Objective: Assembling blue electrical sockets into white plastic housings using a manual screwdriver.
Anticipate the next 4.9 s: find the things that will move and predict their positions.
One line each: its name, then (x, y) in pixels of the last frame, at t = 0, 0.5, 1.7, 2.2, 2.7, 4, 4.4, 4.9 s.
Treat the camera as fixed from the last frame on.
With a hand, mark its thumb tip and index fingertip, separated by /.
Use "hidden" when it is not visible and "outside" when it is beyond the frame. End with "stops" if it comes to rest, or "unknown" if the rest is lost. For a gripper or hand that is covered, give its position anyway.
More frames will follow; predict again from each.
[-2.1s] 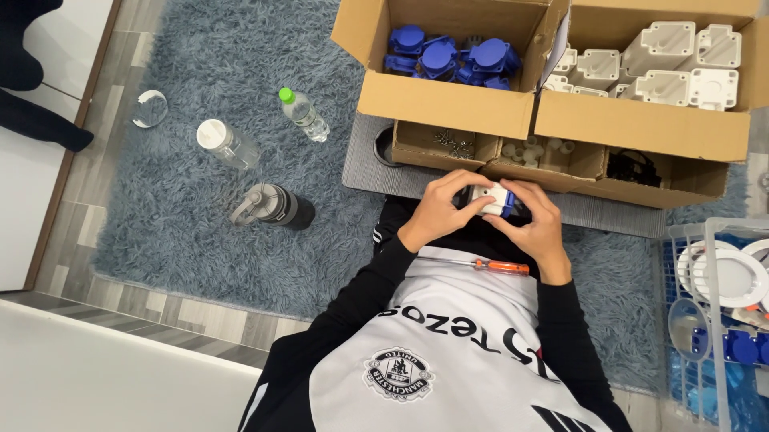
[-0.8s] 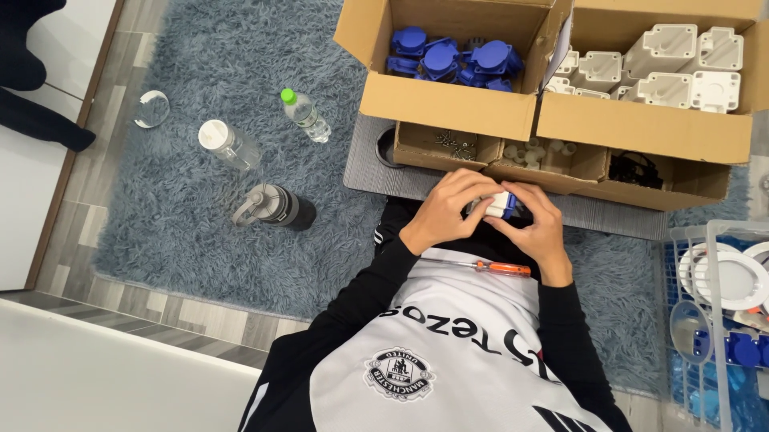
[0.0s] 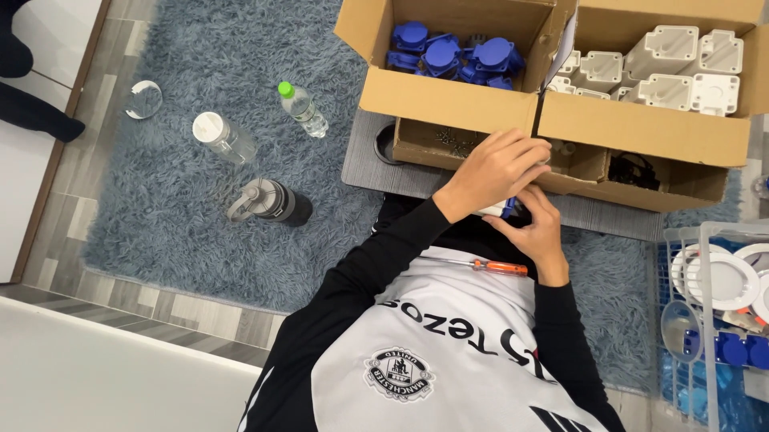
white housing with blue socket: (496, 208) (500, 210) (483, 199) (485, 193) (485, 194) stops
orange-handled screwdriver: (476, 264) (476, 264) (478, 265) (576, 247) (575, 234) (574, 236) (573, 239) (572, 243)
left hand: (549, 163)/(547, 155) (529, 212)/(531, 196) (493, 210)/(502, 191) (490, 208)/(501, 188) (491, 209)/(501, 188) (487, 214)/(502, 190) stops
right hand: (488, 217)/(506, 190) (490, 214)/(508, 193) (498, 281)/(490, 264) (622, 267)/(624, 255) (626, 251)/(627, 241) (609, 261)/(618, 244) (612, 251)/(612, 241) (611, 249)/(608, 244)

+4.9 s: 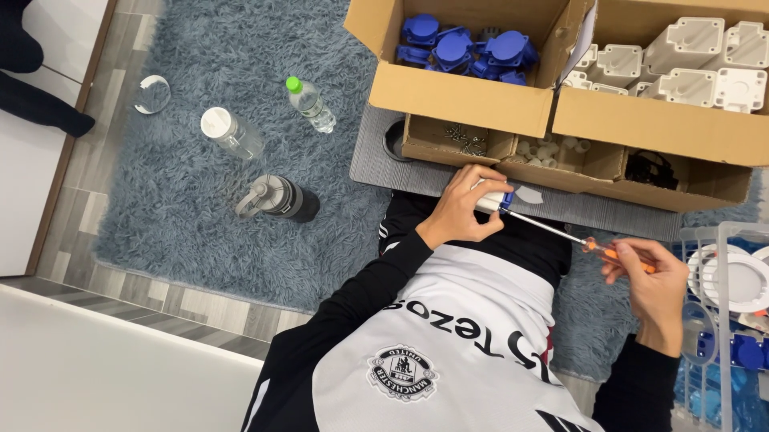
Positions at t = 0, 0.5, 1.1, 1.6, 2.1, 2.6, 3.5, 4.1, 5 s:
orange-handled screwdriver: (580, 241) (581, 241) (581, 241) (581, 240) (582, 239) (585, 238) (585, 237) (588, 237) (608, 239)
left hand: (494, 213)/(509, 189) (494, 213)/(509, 190) (493, 213)/(508, 191) (494, 212)/(509, 190) (494, 213)/(508, 190) (494, 213)/(508, 190) (495, 212)/(508, 191) (495, 212)/(507, 190) (473, 162)/(479, 154)
right hand: (620, 247)/(617, 242) (626, 243)/(616, 241) (622, 246)/(619, 239) (626, 240)/(617, 237) (630, 240)/(618, 234) (630, 244)/(621, 235) (624, 251)/(628, 236) (626, 253)/(632, 237) (648, 261)/(655, 250)

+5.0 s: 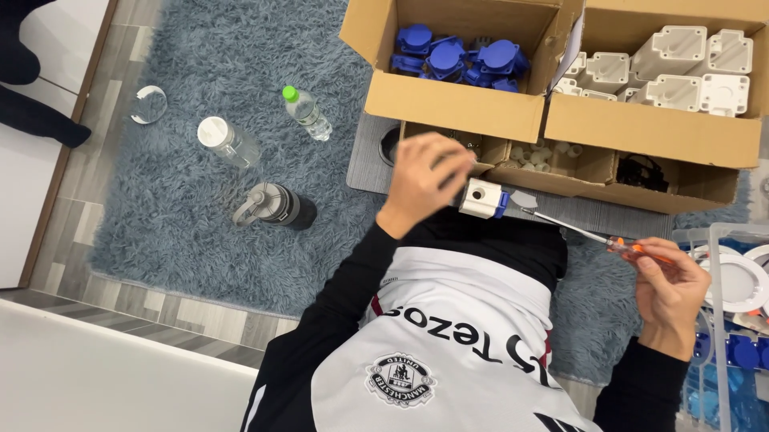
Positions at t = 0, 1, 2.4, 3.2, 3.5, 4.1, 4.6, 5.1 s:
orange-handled screwdriver: (603, 241) (599, 235) (575, 235) stops
left hand: (467, 166)/(474, 158) (482, 217)/(498, 188) (488, 214)/(493, 199) stops
right hand: (642, 262)/(649, 251) (649, 249)/(650, 240) (625, 242)/(616, 235) (609, 244)/(603, 237) (605, 256)/(613, 238) (606, 250)/(606, 235) (606, 253)/(609, 236) (604, 260)/(613, 240)

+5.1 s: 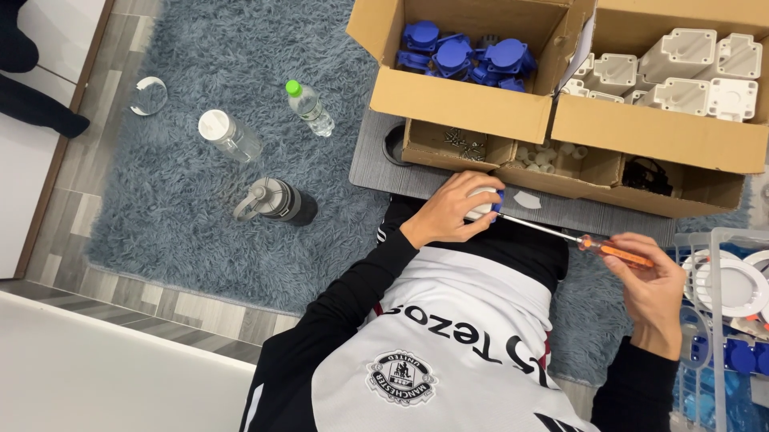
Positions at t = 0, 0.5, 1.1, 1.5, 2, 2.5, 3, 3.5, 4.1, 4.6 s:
white housing with blue socket: (482, 204) (482, 203) (483, 203) (483, 202) (484, 202) (486, 203) (484, 198) (489, 198) (492, 195) (494, 193)
orange-handled screwdriver: (577, 240) (576, 241) (577, 242) (574, 245) (575, 243) (589, 243) (589, 232) (589, 229) (596, 221) (593, 227)
left hand: (491, 214)/(498, 203) (491, 214)/(498, 203) (492, 214)/(499, 203) (488, 216)/(499, 202) (489, 217)/(499, 202) (498, 211)/(509, 199) (474, 160)/(475, 157) (492, 196)/(492, 181) (501, 211)/(507, 176) (502, 213)/(506, 198)
right hand: (608, 264)/(618, 244) (611, 264)/(620, 244) (610, 267)/(622, 248) (611, 258)/(615, 243) (612, 254)/(611, 243) (627, 265)/(632, 250) (628, 253)/(631, 240) (625, 253)/(633, 235) (643, 244)/(643, 231) (645, 246)/(646, 236)

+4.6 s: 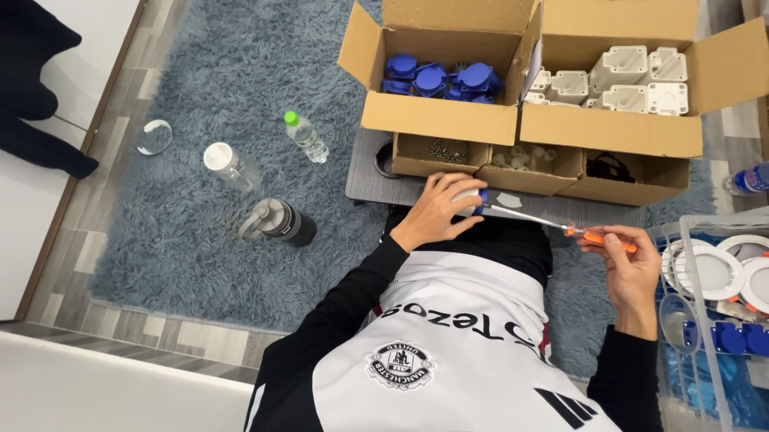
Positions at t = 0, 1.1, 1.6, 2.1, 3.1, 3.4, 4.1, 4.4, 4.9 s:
orange-handled screwdriver: (562, 227) (556, 230) (549, 232) stops
right hand: (610, 238)/(609, 230) (604, 236)/(600, 231) (589, 237)/(586, 235) (589, 234)/(577, 229) (574, 247)/(576, 232) (576, 242)/(577, 233) (578, 247)/(585, 230) (579, 239)/(579, 231) (585, 238)/(580, 232)

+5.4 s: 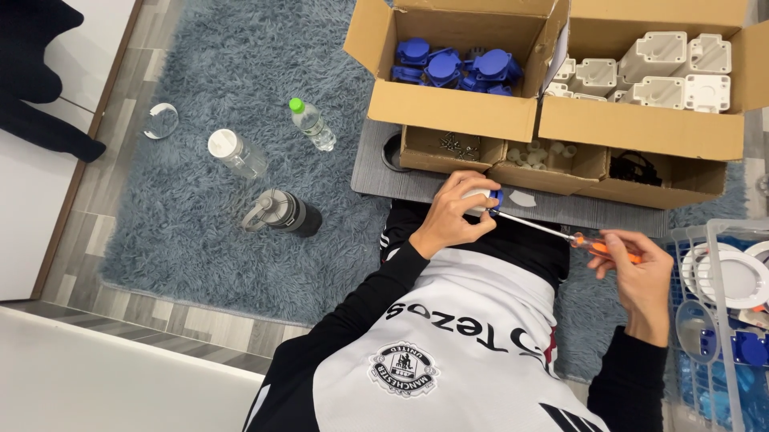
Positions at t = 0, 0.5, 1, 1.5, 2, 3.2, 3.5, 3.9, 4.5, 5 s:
orange-handled screwdriver: (568, 238) (569, 236) (569, 237) (570, 235) (573, 234) (585, 238) (589, 240) (595, 234) (590, 233) (587, 229)
left hand: (486, 212)/(493, 207) (485, 212)/(495, 206) (485, 213)/(494, 206) (485, 214)/(494, 207) (486, 215)/(494, 207) (489, 210)/(493, 207) (491, 210)/(495, 208) (472, 175)/(476, 172) (492, 213)/(495, 185) (485, 217)/(491, 184)
right hand: (609, 237)/(603, 232) (612, 236)/(601, 232) (609, 238)/(599, 236) (605, 251)/(609, 234) (605, 251)/(613, 233) (621, 257)/(633, 245) (624, 261)/(637, 249) (629, 255)/(643, 244) (622, 258)/(636, 243) (635, 246)/(639, 239)

